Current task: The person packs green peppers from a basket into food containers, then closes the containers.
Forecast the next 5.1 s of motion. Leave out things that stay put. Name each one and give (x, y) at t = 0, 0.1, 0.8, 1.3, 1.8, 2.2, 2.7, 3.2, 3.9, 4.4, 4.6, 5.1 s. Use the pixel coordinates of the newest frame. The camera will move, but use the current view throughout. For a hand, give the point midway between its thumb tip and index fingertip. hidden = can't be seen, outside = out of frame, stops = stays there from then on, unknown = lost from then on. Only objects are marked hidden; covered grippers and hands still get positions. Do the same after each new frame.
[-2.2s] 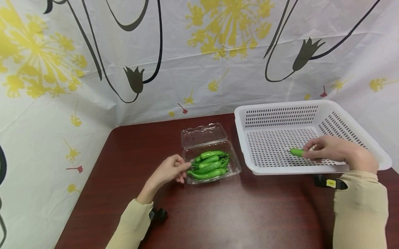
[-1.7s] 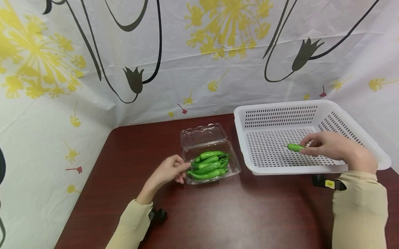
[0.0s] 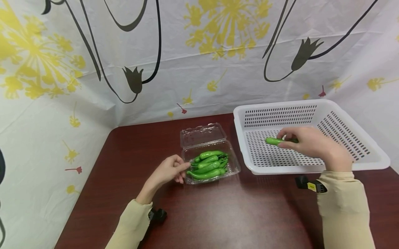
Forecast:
green pepper: (279, 142) (277, 141) (266, 142) (259, 144) (251, 145) (245, 146) (241, 147) (233, 148) (224, 153) (221, 155) (219, 156) (214, 158)
right hand: (281, 144) (279, 144) (267, 145) (260, 147) (253, 148) (249, 149) (244, 150) (237, 150) (228, 155) (225, 157) (223, 157) (218, 159)

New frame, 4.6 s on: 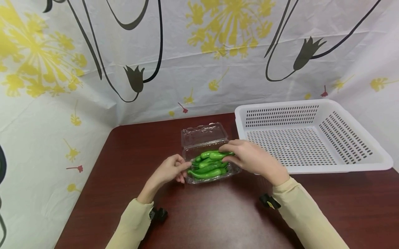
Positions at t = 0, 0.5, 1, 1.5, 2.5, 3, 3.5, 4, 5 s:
green pepper: (220, 156) (216, 158) (213, 159) (211, 162) (206, 165) (203, 164) (203, 161) (203, 160) (206, 157)
right hand: (224, 157) (219, 159) (217, 159) (215, 162) (212, 163) (212, 161) (215, 159) (216, 158) (219, 156)

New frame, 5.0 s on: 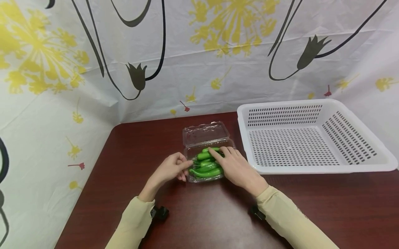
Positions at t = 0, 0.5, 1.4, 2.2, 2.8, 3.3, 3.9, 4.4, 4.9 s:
green pepper: (208, 156) (206, 155) (197, 161) stops
clear plastic clamshell container: (213, 159) (213, 159) (208, 160) (206, 161) (206, 162) (206, 161) (204, 158) stops
left hand: (193, 164) (193, 164) (190, 164) (187, 157) (188, 151) (188, 152) (186, 152) (184, 152) (182, 149)
right hand: (220, 155) (220, 154) (221, 148) (228, 139) stops

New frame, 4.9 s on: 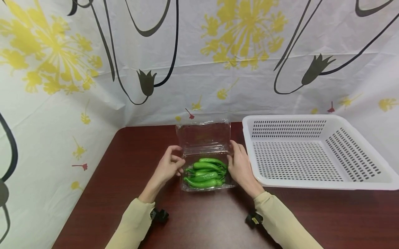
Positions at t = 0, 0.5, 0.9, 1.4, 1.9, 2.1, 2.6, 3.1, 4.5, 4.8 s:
left hand: (187, 154) (185, 156) (183, 156) (181, 154) (180, 153) (181, 154) (182, 157) (181, 160) (182, 169) (185, 175)
right hand: (234, 148) (232, 149) (231, 152) (231, 155) (232, 157) (231, 159) (231, 165) (233, 166) (235, 177) (235, 176)

